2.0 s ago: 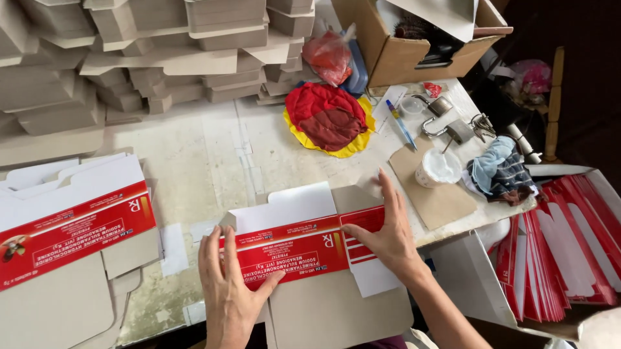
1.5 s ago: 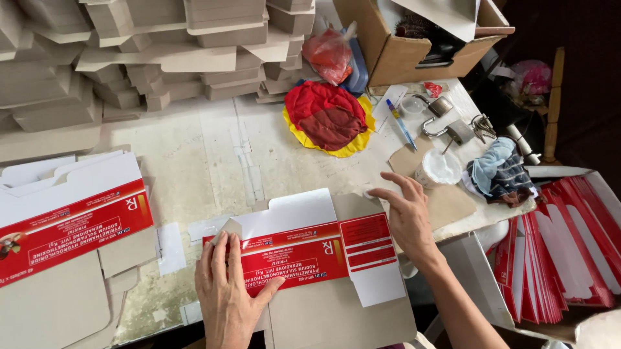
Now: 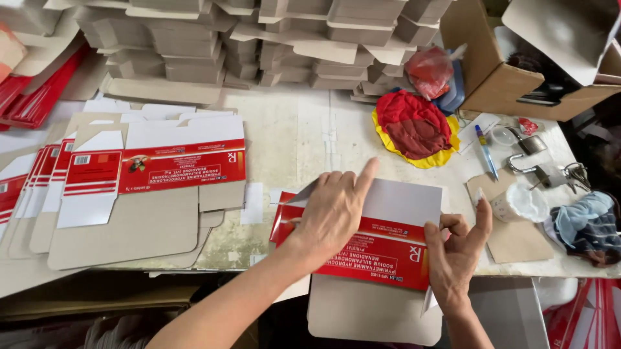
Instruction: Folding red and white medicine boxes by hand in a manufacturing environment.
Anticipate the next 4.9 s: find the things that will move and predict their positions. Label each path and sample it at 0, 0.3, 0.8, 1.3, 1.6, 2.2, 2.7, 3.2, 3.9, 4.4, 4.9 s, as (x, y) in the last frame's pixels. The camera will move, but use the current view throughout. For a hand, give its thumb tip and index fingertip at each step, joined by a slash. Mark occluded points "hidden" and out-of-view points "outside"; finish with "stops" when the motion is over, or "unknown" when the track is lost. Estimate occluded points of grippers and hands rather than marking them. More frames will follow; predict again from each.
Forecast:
red and white medicine box: (369, 260) (395, 269) (445, 283) (453, 258) (413, 254) (388, 243) (331, 261) stops
red and white medicine box: (150, 186) (150, 186) (150, 186) (150, 186) (150, 186) (150, 186) (150, 186) (158, 182) (252, 158) (476, 253) (395, 252)
left hand: (347, 194)/(370, 157) (359, 210)/(364, 197) (401, 263)/(386, 265) (385, 237)/(373, 239) (343, 216)/(340, 213) (341, 207)/(341, 187) (350, 226)/(347, 190) (355, 225)/(351, 197) (352, 225)/(345, 194) (328, 207)/(320, 174) (290, 209)/(305, 193)
right hand: (428, 228)/(477, 200) (393, 269)/(412, 197) (380, 222)/(361, 157) (459, 208)/(442, 157) (412, 212)/(444, 175) (394, 198)/(401, 163) (380, 186)/(380, 148) (237, 154)/(254, 101) (321, 118)/(352, 38) outside (492, 220)/(507, 163)

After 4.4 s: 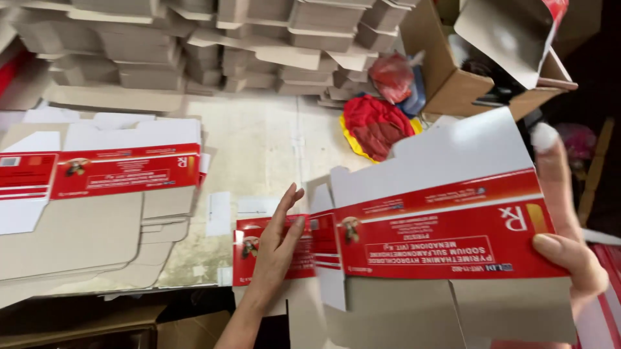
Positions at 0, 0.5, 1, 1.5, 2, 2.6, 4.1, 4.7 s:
red and white medicine box: (432, 262) (366, 260) (319, 266) (321, 264) (336, 259) (320, 268) (343, 267) (336, 272)
left hand: (298, 218)/(291, 186) (259, 222)/(276, 205) (212, 229)/(241, 216) (263, 231)/(219, 187) (314, 262)/(269, 209) (301, 269)/(277, 216) (316, 267)/(276, 245) (318, 203)/(336, 157)
right hand: outside (454, 227)/(467, 172) (362, 235)/(387, 192) (363, 235)/(391, 190) (376, 226)/(421, 178) (507, 206)/(490, 191) (300, 237)/(273, 218) (393, 233)/(447, 202)

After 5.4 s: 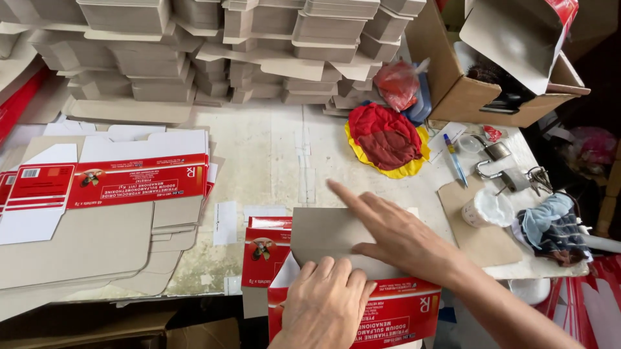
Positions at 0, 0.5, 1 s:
red and white medicine box: (359, 302) (361, 295) (336, 281)
left hand: (371, 287)/(354, 289) (367, 271)/(351, 267) (318, 236)/(315, 205)
right hand: (352, 249)/(337, 174) (386, 241)/(379, 181) (379, 221)/(387, 186)

